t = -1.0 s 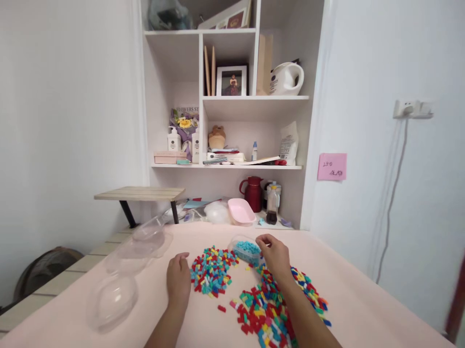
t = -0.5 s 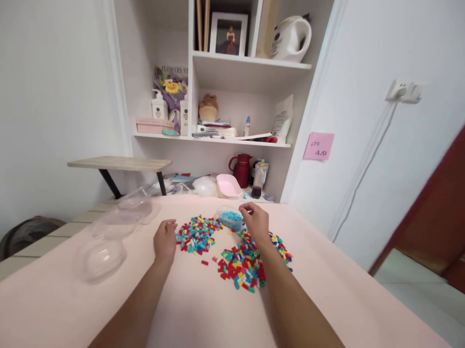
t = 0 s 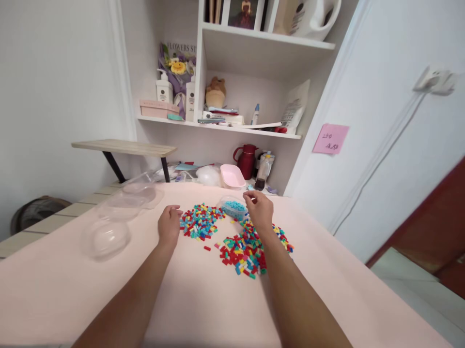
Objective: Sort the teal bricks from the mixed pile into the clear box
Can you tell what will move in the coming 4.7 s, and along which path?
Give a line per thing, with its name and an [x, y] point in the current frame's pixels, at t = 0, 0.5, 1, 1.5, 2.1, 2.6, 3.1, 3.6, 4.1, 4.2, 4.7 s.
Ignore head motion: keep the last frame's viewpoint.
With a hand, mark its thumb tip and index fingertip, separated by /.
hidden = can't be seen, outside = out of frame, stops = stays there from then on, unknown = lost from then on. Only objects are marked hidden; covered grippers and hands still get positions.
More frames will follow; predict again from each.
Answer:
right hand: [246, 196]/[244, 196] [251, 196]/[245, 192] [218, 224]/[212, 225] [218, 236]/[211, 235] [217, 237]/[213, 237] [248, 202]/[244, 200] [227, 214]/[221, 214] [213, 236]/[204, 229] [215, 237]/[211, 231] [215, 237]/[212, 232] [243, 203]/[240, 201]

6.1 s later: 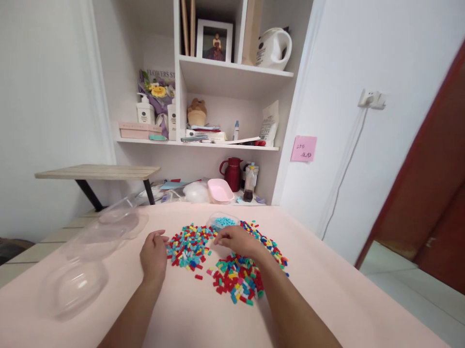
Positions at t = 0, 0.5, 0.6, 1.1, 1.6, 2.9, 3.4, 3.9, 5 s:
left hand: [160, 238]/[166, 233] [171, 238]/[177, 234] [170, 239]/[176, 234] [162, 244]/[169, 240] stops
right hand: [221, 243]/[215, 246] [198, 268]/[190, 259] [199, 267]/[192, 260] [215, 234]/[210, 234] [234, 217]/[228, 214] [236, 219]/[234, 217] [209, 254]/[203, 254] [201, 265]/[191, 268] [195, 268]/[193, 261]

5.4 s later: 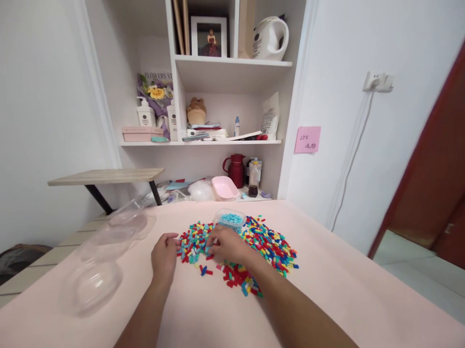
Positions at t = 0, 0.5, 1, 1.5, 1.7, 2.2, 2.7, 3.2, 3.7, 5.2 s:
right hand: [210, 252]/[209, 248] [244, 215]/[240, 212] [218, 245]/[212, 244] [212, 262]/[206, 252] [211, 264]/[207, 253] [214, 264]/[210, 257] [216, 254]/[209, 256] [237, 214]/[233, 213] [239, 214]/[234, 212] [240, 212]/[236, 211]

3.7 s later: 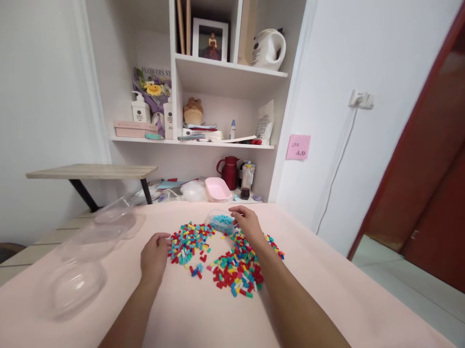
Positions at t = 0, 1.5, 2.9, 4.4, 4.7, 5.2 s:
right hand: [232, 216]/[227, 214] [233, 214]/[229, 213] [216, 251]/[207, 247] [214, 247]/[209, 249] [210, 246]/[206, 245] [227, 218]/[223, 217]

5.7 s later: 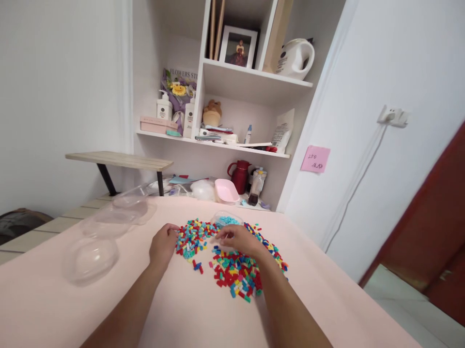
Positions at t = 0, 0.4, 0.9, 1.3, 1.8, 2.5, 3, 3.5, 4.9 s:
right hand: [223, 241]/[219, 238] [215, 250]/[211, 250] [241, 213]/[236, 214] [217, 227]/[213, 228] [216, 240]/[203, 241] [219, 238]/[208, 238] [214, 243]/[207, 242] [211, 244]/[208, 245] [199, 257]/[195, 247]

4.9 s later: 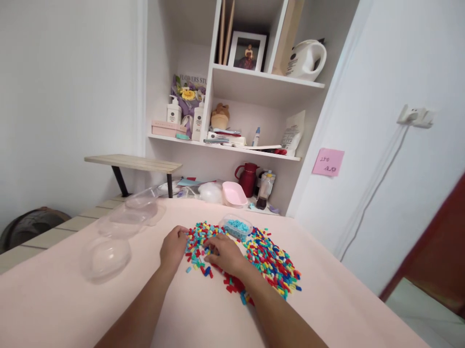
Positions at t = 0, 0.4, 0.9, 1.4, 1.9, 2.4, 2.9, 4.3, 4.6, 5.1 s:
small teal brick: hidden [207, 254] [207, 254] [208, 253] [207, 254] [215, 241] hidden hidden hidden hidden
left hand: [182, 235]/[188, 234] [181, 235]/[188, 233] [181, 235]/[188, 234] [181, 235]/[188, 234] [182, 235]/[188, 234] [181, 236]/[188, 233] [182, 235]/[187, 232] [181, 235]/[187, 232] [180, 234]/[186, 231] [170, 228]/[174, 223]
right hand: [208, 260]/[204, 249] [232, 250]/[224, 253] [216, 249]/[209, 248] [209, 259]/[207, 251] [210, 259]/[207, 255] [216, 245]/[215, 241] [253, 215]/[248, 213] [200, 263]/[192, 260] [197, 273]/[192, 276] [215, 258]/[206, 259]

